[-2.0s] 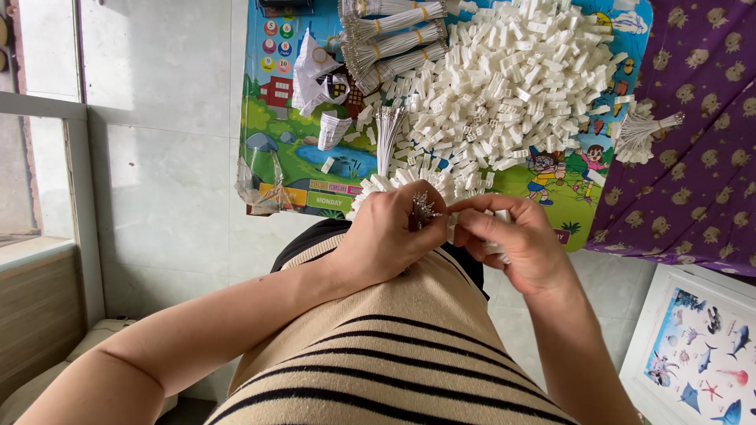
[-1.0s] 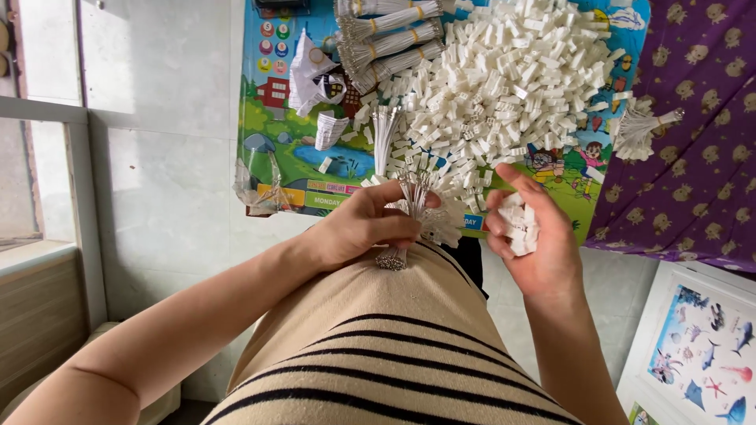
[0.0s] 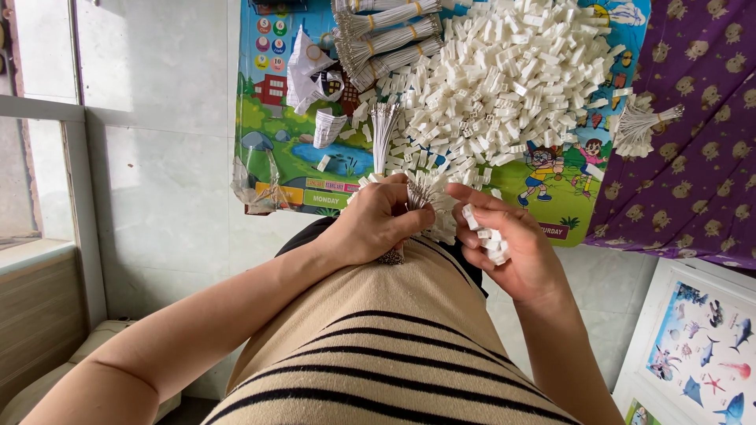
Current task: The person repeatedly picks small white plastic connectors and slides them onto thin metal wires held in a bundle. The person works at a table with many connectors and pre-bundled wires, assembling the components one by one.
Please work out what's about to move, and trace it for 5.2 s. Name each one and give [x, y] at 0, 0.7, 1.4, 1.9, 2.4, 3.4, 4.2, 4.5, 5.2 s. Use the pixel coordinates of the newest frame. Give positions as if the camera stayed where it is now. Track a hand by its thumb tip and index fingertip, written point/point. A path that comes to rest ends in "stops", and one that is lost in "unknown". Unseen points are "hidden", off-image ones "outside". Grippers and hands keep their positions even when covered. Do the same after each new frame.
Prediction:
handful of white plastic connectors: [490, 240] [483, 230] [473, 241] [477, 239] [485, 241] [489, 241] [482, 240] [478, 241] [476, 240]
left hand: [432, 213]/[413, 229] [432, 216]/[421, 238] [429, 215]/[428, 228] [430, 214]/[429, 225] [432, 203]/[436, 213] [434, 217]/[434, 217] [439, 218]/[435, 224] [437, 210]/[432, 213] [429, 211]/[429, 216]
right hand: [474, 214]/[452, 191] [464, 207]/[453, 196] [455, 212]/[447, 204] [453, 209]/[447, 199] [481, 204]/[474, 186] [477, 202]/[456, 194] [472, 198]/[476, 194] [467, 204]/[478, 201] [468, 199]/[471, 197]

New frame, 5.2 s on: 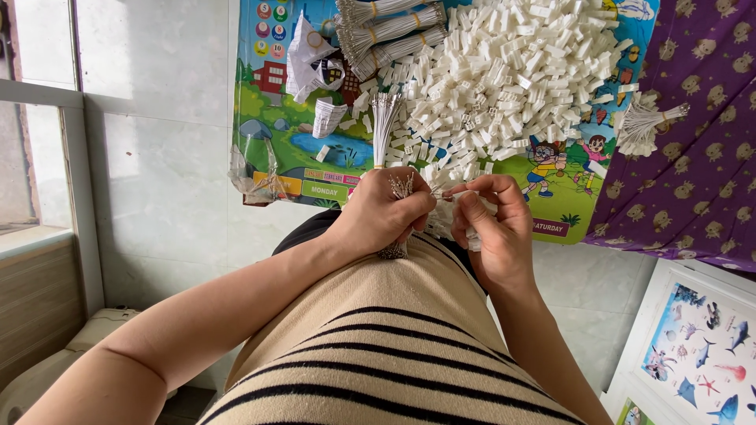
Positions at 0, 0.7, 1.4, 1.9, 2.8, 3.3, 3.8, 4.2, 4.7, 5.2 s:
bundle of thin wires with white connectors: [404, 204] [401, 207] [406, 206] [407, 206] [409, 211] [407, 208] [405, 209] [406, 206] [378, 125] [376, 169]
handful of white plastic connectors: [475, 234] [475, 238] [467, 241] [465, 240] [494, 238] [479, 243] [468, 247] [463, 241] [462, 237] [461, 232]
left hand: [428, 203]/[428, 208] [427, 201]/[430, 207] [432, 204]/[431, 206] [431, 203]/[432, 202] [432, 218]/[430, 220] [427, 224]/[420, 221] [423, 220]/[412, 223] [420, 204]/[426, 210] [369, 90]/[389, 89] [369, 138]/[385, 145]
right hand: [468, 191]/[471, 189] [466, 193]/[469, 191] [456, 200]/[454, 202] [452, 199]/[448, 202] [492, 207]/[462, 189] [461, 199]/[451, 196] [444, 199]/[447, 212] [455, 184]/[446, 203] [428, 205]/[409, 224] [375, 236]/[380, 237]

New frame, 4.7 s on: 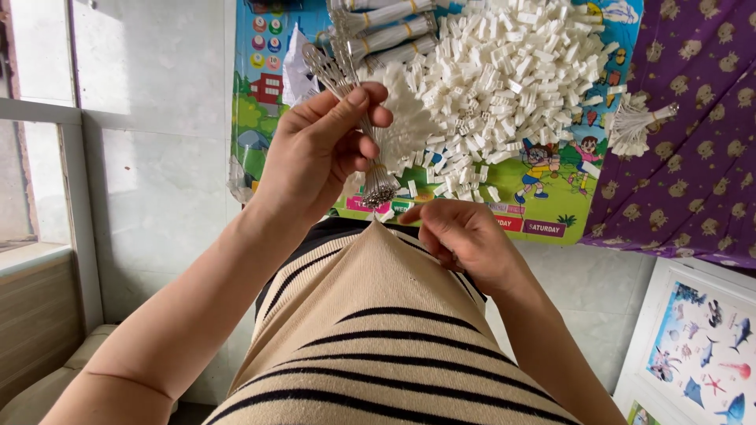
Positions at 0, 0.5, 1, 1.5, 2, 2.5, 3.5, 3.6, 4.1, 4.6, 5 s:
bundle of thin wires with white connectors: [371, 128] [371, 171] [392, 136] [396, 134] [398, 131] [394, 138] [398, 146] [399, 144] [409, 138] stops
handful of white plastic connectors: [457, 235] [456, 230] [454, 223] [490, 187] [505, 195] [498, 205] [489, 205] [492, 205] [472, 179] [468, 177] [478, 177]
left hand: [361, 93]/[380, 92] [362, 140]/[378, 147] [395, 101]/[410, 103] [419, 122]/[416, 141] [435, 155]/[427, 153] [428, 156]/[420, 153] [413, 151]/[436, 149] [408, 143]/[424, 134] [423, 120]/[425, 138] [435, 141]/[430, 140] [439, 143]/[437, 141]
right hand: [423, 205]/[404, 224] [372, 236]/[377, 238] [403, 181]/[430, 224] [485, 160]/[457, 125] [491, 151]/[493, 155] [485, 143]/[474, 139] [479, 144]/[475, 153] [485, 145]/[481, 149] [473, 154]/[464, 139] [462, 140]/[455, 131] [471, 139]/[463, 133]

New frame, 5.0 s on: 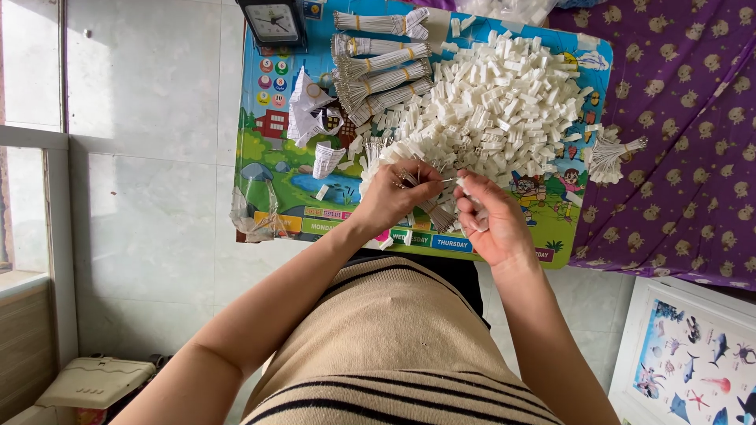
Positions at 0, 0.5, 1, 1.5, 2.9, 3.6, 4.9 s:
handful of white plastic connectors: [476, 214] [485, 211] [480, 212] [503, 206] [485, 208] [483, 213] [471, 211]
right hand: [469, 179]/[460, 173] [474, 174]/[474, 192] [463, 178]/[461, 191] [504, 183]/[491, 169] [474, 177]/[471, 184] [475, 178]/[479, 193] [460, 181]/[460, 187]

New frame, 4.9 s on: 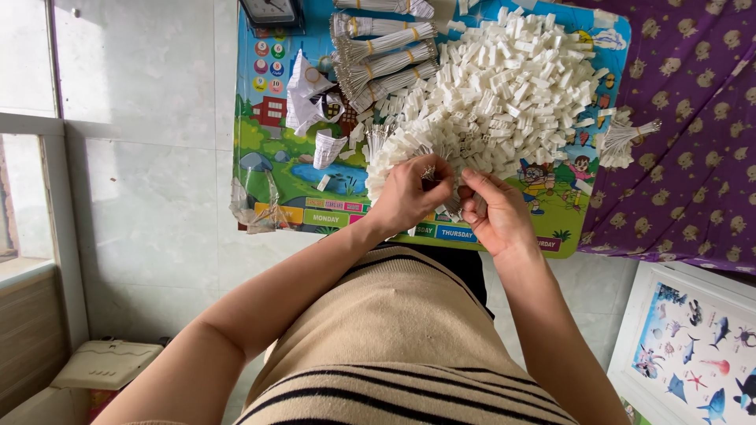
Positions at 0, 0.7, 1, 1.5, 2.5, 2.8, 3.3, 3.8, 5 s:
handful of white plastic connectors: [478, 204] [477, 208] [487, 205] [493, 200] [487, 204] [483, 204] [477, 201] [474, 206] [490, 205]
left hand: [453, 183]/[452, 183] [456, 185]/[454, 183] [450, 179]/[461, 170] [457, 189]/[455, 182] [457, 190]/[458, 184] [462, 200]/[462, 189] [462, 198]/[458, 190] [462, 192]/[458, 191] [459, 192]/[456, 185]
right hand: [467, 172]/[467, 178] [465, 175]/[465, 180] [491, 170]/[482, 181] [499, 185]/[486, 173] [489, 188]/[473, 172] [495, 180]/[482, 177] [491, 177]/[481, 177] [477, 179]/[475, 176] [479, 181]/[475, 176]

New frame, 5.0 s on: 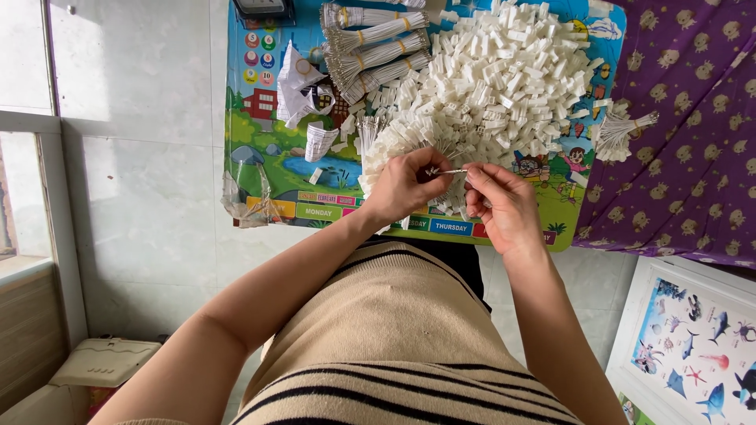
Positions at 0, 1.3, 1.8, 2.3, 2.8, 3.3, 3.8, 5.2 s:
handful of white plastic connectors: [482, 196] [468, 195] [483, 170] [474, 170] [476, 170] [466, 175] [460, 168] [485, 166]
left hand: [449, 183]/[447, 176] [448, 187]/[451, 179] [444, 170]/[453, 158] [448, 180]/[448, 176] [450, 179]/[448, 177] [454, 179]/[449, 179] [448, 167]/[449, 169] [453, 180]/[453, 178]
right hand: [470, 171]/[467, 166] [454, 170]/[457, 181] [503, 168]/[506, 161] [466, 179]/[472, 164] [475, 171]/[465, 164] [464, 176]/[451, 169] [463, 173]/[452, 158] [482, 172]/[480, 159]

